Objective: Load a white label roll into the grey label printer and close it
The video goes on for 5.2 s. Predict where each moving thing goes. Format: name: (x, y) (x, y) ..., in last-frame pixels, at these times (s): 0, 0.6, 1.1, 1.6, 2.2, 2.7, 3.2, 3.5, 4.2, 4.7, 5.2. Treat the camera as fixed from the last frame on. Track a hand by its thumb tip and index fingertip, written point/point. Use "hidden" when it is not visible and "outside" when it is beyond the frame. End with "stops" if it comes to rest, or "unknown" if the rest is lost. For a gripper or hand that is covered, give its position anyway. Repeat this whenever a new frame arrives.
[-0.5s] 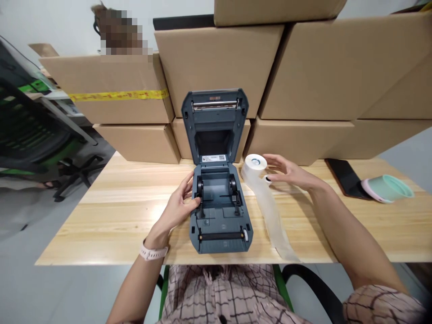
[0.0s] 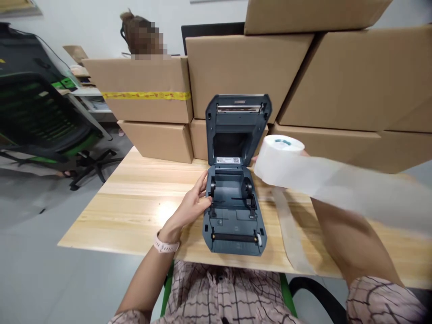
grey label printer: (234, 177) (234, 177) (234, 177) (234, 177) (234, 177) (238, 202) (233, 204) (234, 203) (233, 203) (234, 206) (238, 193)
large white label roll: (280, 160) (227, 192) stops
left hand: (213, 199)/(207, 169) (212, 200)/(208, 168) (214, 198)/(210, 171) (214, 197)/(211, 171) (242, 283)/(255, 240) (186, 235)/(179, 202) (217, 227)/(200, 196) (208, 238)/(201, 216) (222, 268)/(202, 291) (208, 245)/(200, 215) (199, 211)/(201, 183)
right hand: (263, 156)/(255, 155) (226, 204)/(221, 186) (244, 262)/(226, 235) (237, 273)/(223, 235) (287, 110)/(283, 91) (298, 234)/(253, 201) (264, 255)/(238, 235) (257, 244)/(236, 233) (248, 249)/(235, 220) (264, 245)/(263, 213) (268, 223)/(282, 174)

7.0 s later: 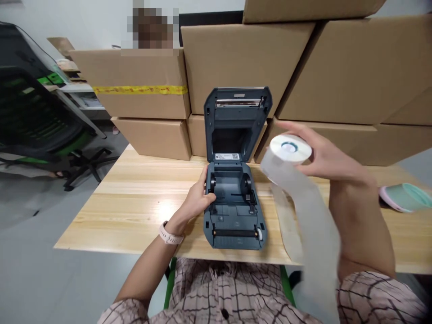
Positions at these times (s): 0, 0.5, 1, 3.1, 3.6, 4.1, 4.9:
grey label printer: (232, 169) (232, 169) (232, 169) (232, 166) (238, 207) (237, 204) (239, 212)
large white label roll: (286, 159) (262, 166) stops
small white paper roll: (282, 183) (282, 183) (292, 190) (231, 194) stops
left hand: (213, 196)/(210, 164) (213, 195)/(209, 165) (214, 195)/(207, 164) (196, 167)/(203, 165) (198, 200)/(208, 178) (224, 234)/(238, 215) (241, 260)/(224, 280)
right hand: (279, 168)/(272, 126) (260, 169)/(258, 148) (298, 201)/(283, 192) (290, 74)/(246, 76) (265, 254)/(242, 226) (247, 237)/(228, 225) (257, 246)/(240, 217)

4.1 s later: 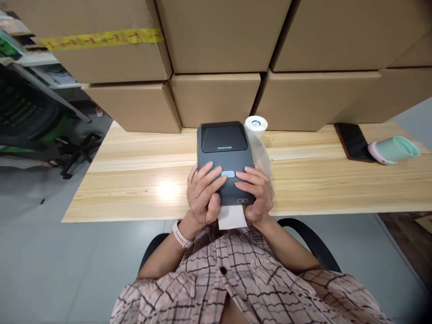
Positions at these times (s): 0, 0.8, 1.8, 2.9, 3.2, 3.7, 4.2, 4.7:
grey label printer: (226, 164) (225, 164) (228, 144) (215, 119) stops
large white label roll: (255, 130) (255, 130) (255, 130) (255, 130) (255, 130) (255, 130) (286, 105) (222, 147)
small white paper roll: (221, 157) (221, 157) (221, 157) (228, 155) (300, 132) (275, 144) stops
left hand: (215, 191)/(228, 175) (232, 212)/(218, 230) (199, 145)/(193, 130) (207, 152)/(193, 125) stops
right hand: (238, 195)/(222, 188) (244, 196)/(229, 175) (251, 155)/(283, 73) (232, 159)/(216, 152) (296, 137)/(293, 128) (264, 133)/(260, 115) (260, 99)/(255, 103) (216, 163)/(212, 143)

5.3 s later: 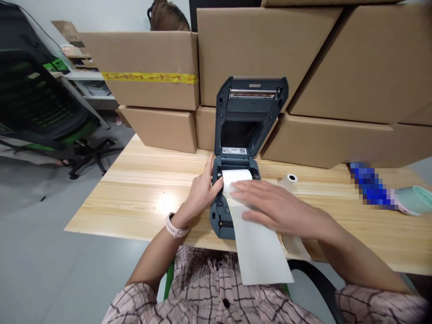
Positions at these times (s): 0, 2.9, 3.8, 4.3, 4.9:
grey label printer: (242, 160) (242, 192) (243, 194) (252, 188) (243, 160)
left hand: (222, 178)/(212, 152) (238, 260)/(226, 279) (232, 237)/(208, 200) (213, 218)/(213, 183) (225, 188)/(216, 159)
right hand: (242, 215)/(229, 195) (261, 240)/(235, 225) (259, 235)/(255, 205) (290, 242)/(295, 180) (261, 106)/(281, 69)

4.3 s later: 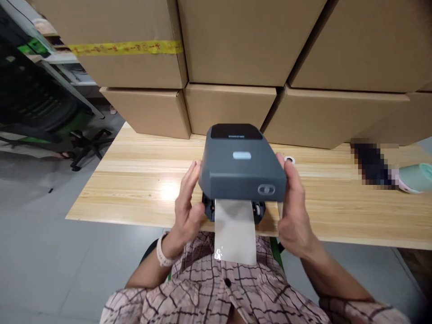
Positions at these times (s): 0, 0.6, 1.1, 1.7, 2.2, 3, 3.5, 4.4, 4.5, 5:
grey label printer: (239, 171) (234, 142) stops
large white label roll: hidden (230, 165) (227, 166) (278, 132) (264, 142) stops
small white paper roll: (289, 161) (289, 161) (289, 161) (289, 161) (289, 161) (231, 163) (226, 168) (229, 171) stops
left hand: (200, 203)/(200, 168) (217, 173)/(209, 143) (209, 174)/(208, 152) (208, 174)/(212, 152) (208, 175)/(209, 150) (209, 175)/(212, 152) (210, 174)/(212, 150) (217, 171)/(211, 151) (217, 171)/(211, 151) (206, 189)/(201, 167)
right hand: (276, 224)/(286, 160) (251, 76)/(276, 24) (224, 178)/(209, 148) (272, 142)/(271, 98) (273, 144)/(272, 123) (226, 167)/(222, 162) (234, 194)/(223, 182) (226, 232)/(220, 208) (226, 232)/(220, 208) (298, 148)/(293, 115)

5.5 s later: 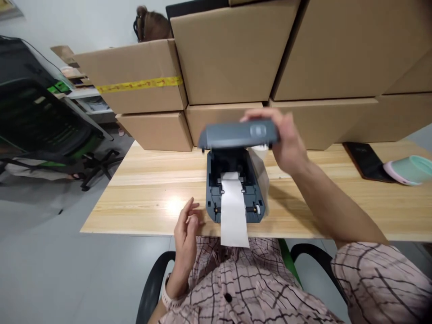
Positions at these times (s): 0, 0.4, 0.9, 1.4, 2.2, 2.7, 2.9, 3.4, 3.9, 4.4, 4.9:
grey label printer: (232, 167) (233, 181) (233, 180) (234, 180) (237, 178) (233, 154) (232, 148) stops
small white paper roll: (230, 176) (230, 176) (230, 176) (230, 176) (230, 176) (230, 176) (230, 176) (230, 176) (228, 180) (305, 159) (283, 168)
left hand: (194, 215)/(193, 198) (215, 218)/(228, 195) (197, 225)/(209, 235) (235, 235)/(231, 261) (217, 223)/(204, 192) (219, 176)/(209, 155) (221, 176)/(209, 155) (220, 177)/(209, 156) (214, 179)/(197, 153) (215, 179)/(201, 155) (215, 179)/(201, 156)

